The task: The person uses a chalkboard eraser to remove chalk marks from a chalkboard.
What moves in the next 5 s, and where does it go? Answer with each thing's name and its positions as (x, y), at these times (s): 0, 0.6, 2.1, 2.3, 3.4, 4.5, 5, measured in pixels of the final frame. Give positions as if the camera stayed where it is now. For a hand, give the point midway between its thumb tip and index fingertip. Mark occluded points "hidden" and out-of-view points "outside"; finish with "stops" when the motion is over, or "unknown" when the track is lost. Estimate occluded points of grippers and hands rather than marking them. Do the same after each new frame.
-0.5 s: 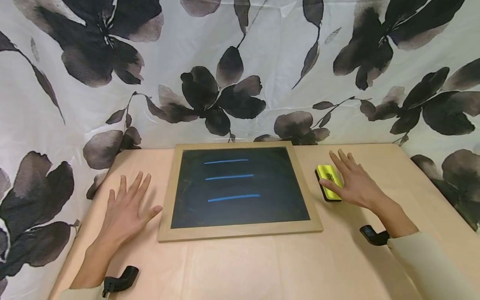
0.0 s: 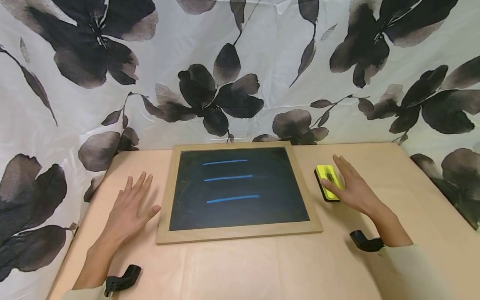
yellow chalkboard eraser: (329, 182) (328, 182) (310, 167) (298, 165) (270, 158) (248, 154) (234, 155)
left hand: (161, 192) (171, 196) unknown
right hand: (336, 170) (332, 174) (316, 166) (304, 165) (275, 158) (253, 154) (239, 155)

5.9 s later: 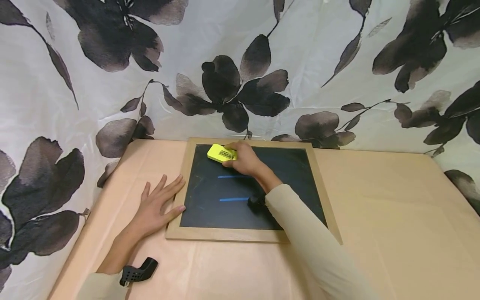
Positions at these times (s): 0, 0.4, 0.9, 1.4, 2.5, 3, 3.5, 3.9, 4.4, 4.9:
yellow chalkboard eraser: (224, 154) (220, 155) (259, 156) (285, 160) (240, 153) (218, 154) (230, 153) (281, 167) (288, 175) (281, 173)
right hand: (229, 155) (226, 155) (265, 156) (290, 160) (244, 153) (224, 154) (236, 153) (284, 164) (292, 172) (285, 171)

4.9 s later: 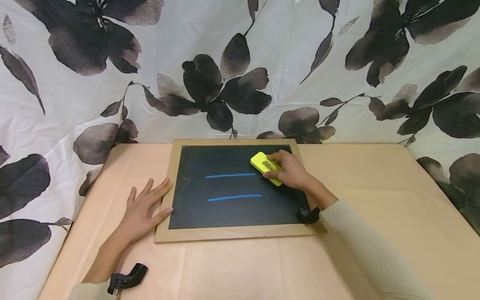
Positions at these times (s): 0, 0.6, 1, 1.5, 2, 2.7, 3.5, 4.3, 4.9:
yellow chalkboard eraser: (267, 168) (256, 167) (247, 166) (232, 165) (214, 165) (204, 168) (249, 170) (280, 170) (247, 168)
right hand: (271, 166) (259, 164) (249, 164) (236, 162) (217, 163) (207, 165) (253, 167) (283, 168) (252, 167)

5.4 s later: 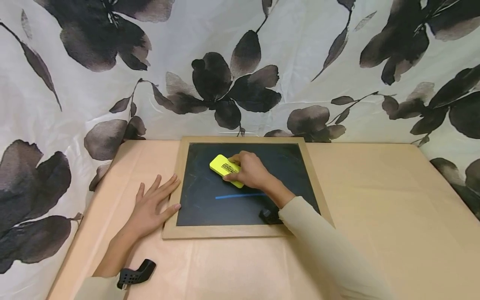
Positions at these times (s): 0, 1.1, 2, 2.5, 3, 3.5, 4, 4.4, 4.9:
yellow chalkboard eraser: (227, 171) (208, 179) (288, 192) (284, 193) (269, 193) (247, 194) (216, 199) (214, 200) (254, 199)
right hand: (232, 170) (212, 179) (290, 188) (287, 190) (270, 189) (250, 190) (219, 196) (217, 199) (257, 197)

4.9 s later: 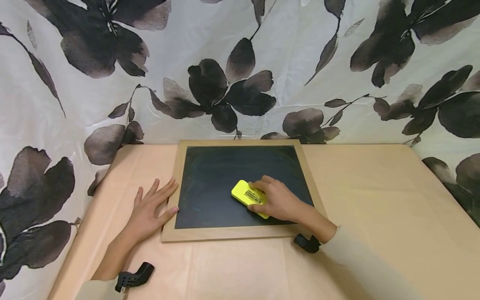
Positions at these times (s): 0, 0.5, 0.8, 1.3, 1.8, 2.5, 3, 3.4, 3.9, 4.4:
yellow chalkboard eraser: (251, 199) (295, 198) (297, 199) (283, 200) (248, 199) (208, 203) (211, 213) (218, 213) (291, 181) (342, 178)
right hand: (254, 197) (297, 196) (299, 197) (284, 197) (249, 198) (209, 202) (211, 213) (220, 211) (294, 177) (347, 173)

